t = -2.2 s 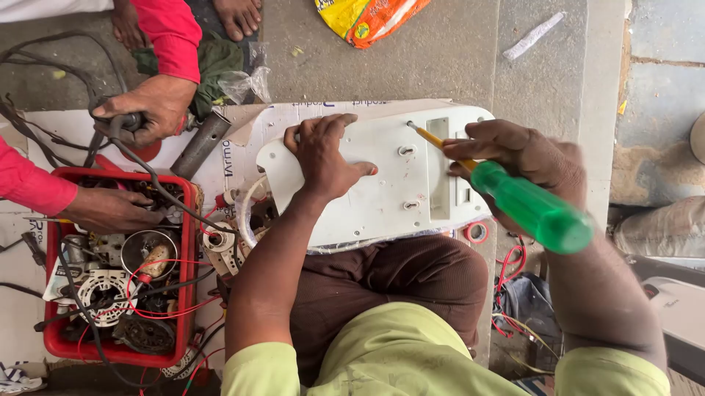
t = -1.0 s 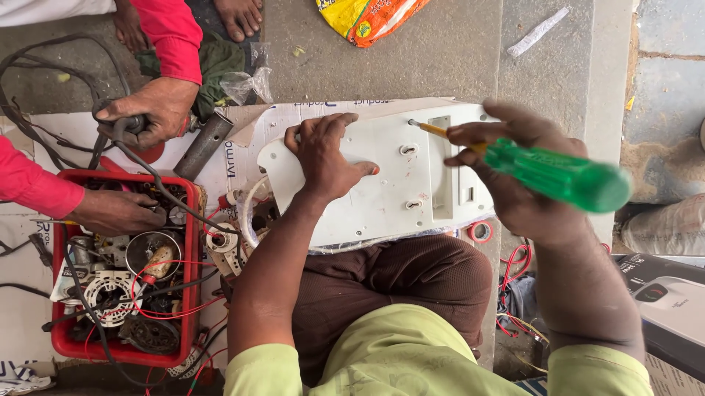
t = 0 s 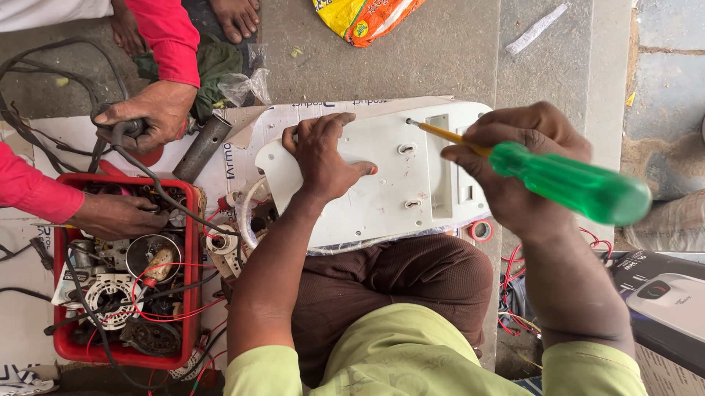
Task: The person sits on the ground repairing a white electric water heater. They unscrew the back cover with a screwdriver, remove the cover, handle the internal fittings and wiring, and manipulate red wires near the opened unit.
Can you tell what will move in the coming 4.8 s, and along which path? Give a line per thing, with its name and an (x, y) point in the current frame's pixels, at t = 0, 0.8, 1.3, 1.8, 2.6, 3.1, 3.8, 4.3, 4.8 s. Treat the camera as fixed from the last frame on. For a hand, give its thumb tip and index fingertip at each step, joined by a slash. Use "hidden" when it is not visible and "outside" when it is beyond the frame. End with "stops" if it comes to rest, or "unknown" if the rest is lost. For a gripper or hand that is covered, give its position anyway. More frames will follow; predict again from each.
long green-handled screwdriver: (507, 157) (498, 161) (511, 142) (505, 164) (523, 163) (603, 179) (686, 195) outside (691, 146)
right hand: (455, 155)/(474, 133) (456, 154)/(476, 121) (466, 158)/(488, 114) (446, 164)/(464, 142) (468, 155)/(487, 125) unknown

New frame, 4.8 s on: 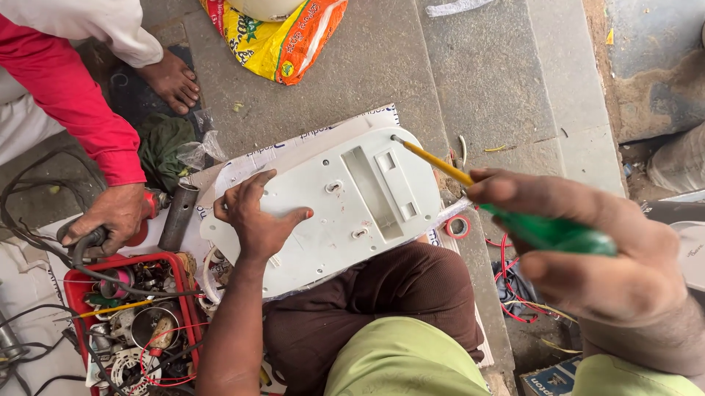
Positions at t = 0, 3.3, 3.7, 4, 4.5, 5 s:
long green-handled screwdriver: (492, 201) (349, 101) (378, 63) (377, 47) (360, 43) (417, 35)
small metal screw: (393, 137) (371, 136) (364, 130) (369, 127) (377, 123) (385, 118)
left hand: (312, 214)/(273, 174) (313, 193)/(265, 159) (322, 155)/(298, 119) (389, 85)/(393, 59) (383, 82)/(368, 71) (388, 149)/(359, 101)
right hand: (523, 256)/(537, 249) (351, 1)/(364, 71) (391, 52)/(406, 33) (376, 62)/(350, 40) (352, 78)/(362, 54) (398, 74)/(396, 51)

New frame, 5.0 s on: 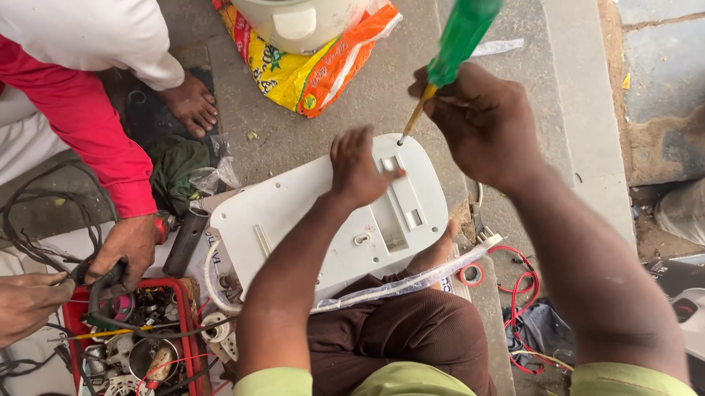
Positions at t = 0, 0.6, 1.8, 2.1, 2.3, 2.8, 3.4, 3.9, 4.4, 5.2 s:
long green-handled screwdriver: (441, 75) (541, 130) (513, 105) (461, 113) (494, 82) (587, 169) (529, 164) (494, 132) (487, 108) (501, 83)
left hand: (401, 171)/(376, 125) (413, 191)/(379, 137) (414, 190)/(381, 136) (414, 190)/(382, 137) (413, 192)/(381, 138) (413, 192)/(379, 137) (414, 193)/(379, 138) (412, 191)/(379, 137) stops
right hand: (421, 108)/(421, 88) (481, 132)/(493, 127) (455, 129)/(466, 118) (435, 128)/(437, 114) (444, 117)/(454, 99) (507, 159)/(522, 156) (461, 154)/(479, 143) (435, 153)/(449, 136) (431, 136)/(443, 112) (436, 114)/(456, 83)

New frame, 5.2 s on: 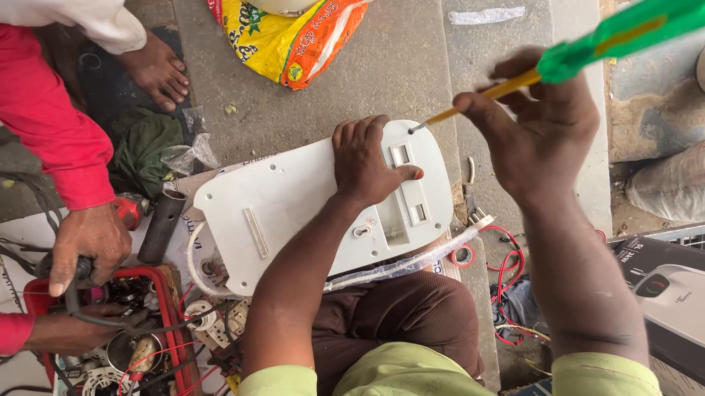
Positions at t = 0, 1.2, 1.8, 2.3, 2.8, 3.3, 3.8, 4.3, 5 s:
long green-handled screwdriver: (551, 67) (500, 69) (506, 67) (492, 71) outside (661, 293) (483, 280) (353, 250) (314, 264)
left hand: (419, 175)/(387, 118) (420, 174)/(387, 116) (419, 174)/(389, 116) (417, 172)/(407, 125) (408, 138)/(397, 138) (278, 192)/(276, 187) (306, 258)/(297, 246) (309, 254)/(303, 242) (310, 252)/(301, 241)
right hand: (469, 101)/(497, 65) (446, 102)/(475, 56) (451, 101)/(471, 68) (446, 117)/(464, 70) (601, 194)/(649, 151) (607, 299)/(620, 284) (430, 274)/(447, 267) (322, 269)/(324, 255) (294, 282)/(287, 261)

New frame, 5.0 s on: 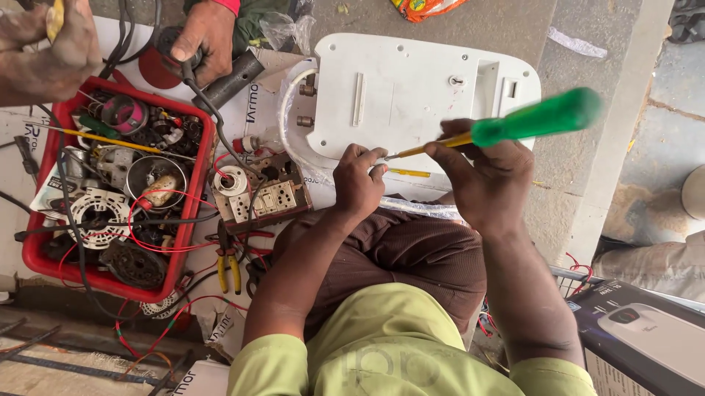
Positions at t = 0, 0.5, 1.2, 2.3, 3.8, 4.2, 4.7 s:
long green-handled screwdriver: (483, 133) (615, 204) (421, 284) stops
small yellow screwdriver: (408, 172) (408, 172) (408, 172) (436, 187) (417, 179) (497, 99) (490, 67)
left hand: (385, 166)/(384, 151) (385, 166)/(387, 156) (383, 171)/(381, 167) (383, 163)/(386, 151) (394, 160)/(387, 154) (388, 127)/(384, 134) (424, 88)/(422, 82)
right hand: (434, 151)/(448, 124) (526, 224)/(536, 206) (448, 299)/(435, 290) (433, 201)/(438, 186) (417, 191)/(417, 179) (499, 114)/(502, 99) (493, 72)/(494, 65)

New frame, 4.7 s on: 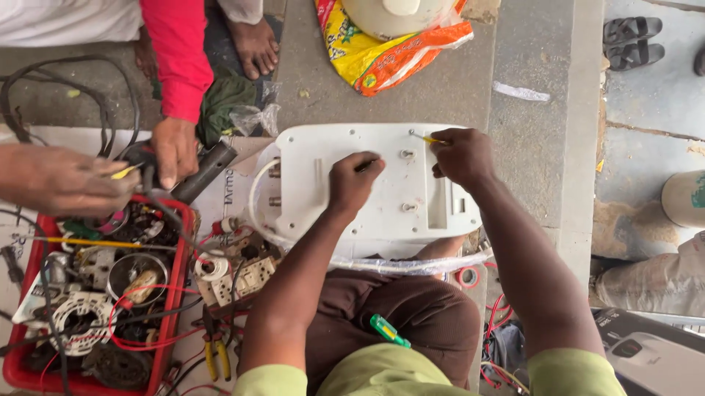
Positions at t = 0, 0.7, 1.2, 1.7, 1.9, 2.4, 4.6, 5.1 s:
small yellow screwdriver: (432, 140) (430, 156) (427, 154) (433, 152) (438, 146) (397, 248) hidden hidden
left hand: (379, 163)/(377, 157) (405, 138)/(407, 131) (407, 118)/(395, 121) (251, 223)/(256, 215) (229, 317)/(229, 307) (221, 371)/(226, 378) unknown
right hand: (435, 143)/(435, 136) (428, 165)/(429, 155) (424, 165)/(424, 153) (436, 161)/(437, 147) (445, 152)/(446, 138) (414, 243)/(409, 234) (413, 180)/(428, 160) (407, 182)/(440, 168)

